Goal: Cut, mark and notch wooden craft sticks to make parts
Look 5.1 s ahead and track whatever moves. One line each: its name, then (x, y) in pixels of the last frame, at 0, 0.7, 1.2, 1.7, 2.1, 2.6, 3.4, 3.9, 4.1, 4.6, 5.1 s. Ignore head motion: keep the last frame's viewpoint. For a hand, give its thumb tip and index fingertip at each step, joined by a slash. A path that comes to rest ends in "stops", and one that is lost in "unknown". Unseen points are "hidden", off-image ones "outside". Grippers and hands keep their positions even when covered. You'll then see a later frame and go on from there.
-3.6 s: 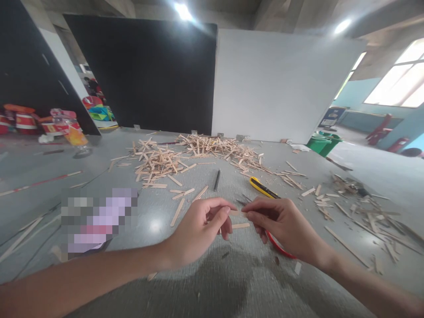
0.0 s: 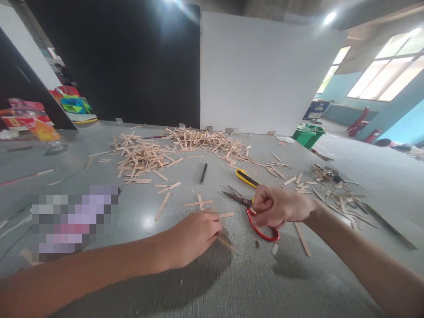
black pen: (203, 173) (203, 173) (203, 173) (203, 173) (203, 173) (203, 173) (203, 173) (205, 172) (205, 171) (229, 188) (247, 168)
wooden craft stick: (226, 244) (210, 232) (200, 225) (184, 186) (179, 216) (189, 211) (203, 204) (196, 187) (193, 180) (193, 180) (198, 186)
wooden craft stick: (199, 203) (183, 184) (173, 174) (173, 174) (173, 174) (173, 174) (173, 174) hidden hidden hidden hidden
wooden craft stick: (222, 216) (219, 198) (229, 189) stops
wooden craft stick: (201, 205) (185, 182) (171, 176) stops
left hand: (216, 233)/(217, 244) (197, 207)/(196, 199) (190, 232)/(188, 231) (189, 195)/(190, 187) (187, 214)/(187, 207) (186, 191)/(184, 186) (202, 215)/(203, 206) unknown
right hand: (250, 223)/(275, 204) (230, 205)/(222, 206) (233, 204)/(228, 210) (233, 203)/(228, 209) (233, 203)/(227, 208) (233, 203)/(227, 208) (233, 204)/(226, 208) (232, 202)/(233, 209) (238, 190)/(237, 198) (242, 189)/(236, 181) (237, 184)/(242, 194)

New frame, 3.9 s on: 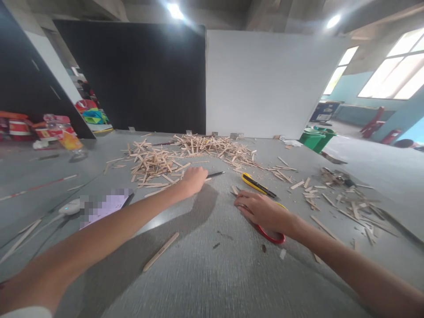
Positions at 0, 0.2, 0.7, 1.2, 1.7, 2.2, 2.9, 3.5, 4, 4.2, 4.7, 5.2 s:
black pen: (211, 176) (212, 176) (235, 192) (251, 172) (258, 207) (247, 220) stops
wooden craft stick: (203, 190) (201, 184) (201, 184) (205, 190) (221, 236) (215, 230) (212, 227) (213, 227) (214, 227) (215, 227) (212, 228) (211, 227)
right hand: (238, 205)/(239, 213) (243, 193)/(243, 201) (248, 192)/(242, 185) (243, 188)/(247, 198) (229, 219)/(239, 223) (221, 227)/(232, 236) (221, 228)/(233, 237) (223, 227)/(237, 236) (224, 226)/(237, 235) (224, 220)/(237, 231) (222, 226)/(236, 235) (222, 224)/(234, 235)

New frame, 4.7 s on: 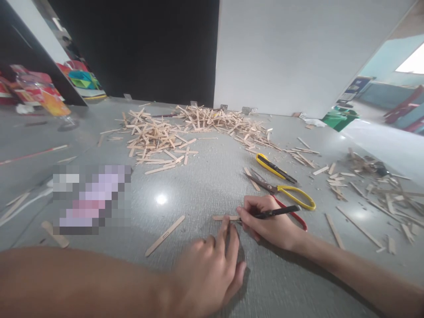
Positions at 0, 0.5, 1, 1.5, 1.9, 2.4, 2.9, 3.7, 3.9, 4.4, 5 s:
black pen: (275, 212) (273, 211) (272, 209) (272, 209) (270, 209) (283, 202) (273, 211) (269, 210) stops
right hand: (235, 212)/(252, 224) (235, 210)/(250, 223) (235, 209)/(249, 223) (234, 208)/(249, 222) (234, 209)/(250, 223) (239, 198)/(251, 212) (234, 211)/(250, 223) (233, 210)/(247, 223) (233, 211)/(249, 224) (234, 212)/(250, 224) (235, 211)/(252, 224)

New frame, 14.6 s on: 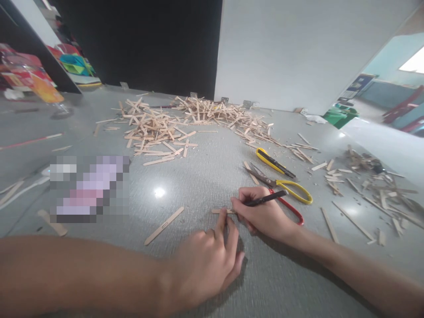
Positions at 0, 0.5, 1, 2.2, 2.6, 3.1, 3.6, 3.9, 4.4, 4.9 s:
black pen: (264, 199) (267, 197) (263, 199) (265, 198) (264, 199) (264, 199) (264, 200) (264, 200) (266, 196) (242, 174)
right hand: (232, 200)/(247, 214) (234, 200)/(246, 214) (229, 199)/(245, 214) (231, 199)/(244, 215) (229, 199)/(243, 213) (231, 200)/(246, 214) (229, 199)/(245, 214) (230, 200)/(245, 214) (231, 198)/(247, 213) (240, 188)/(241, 170)

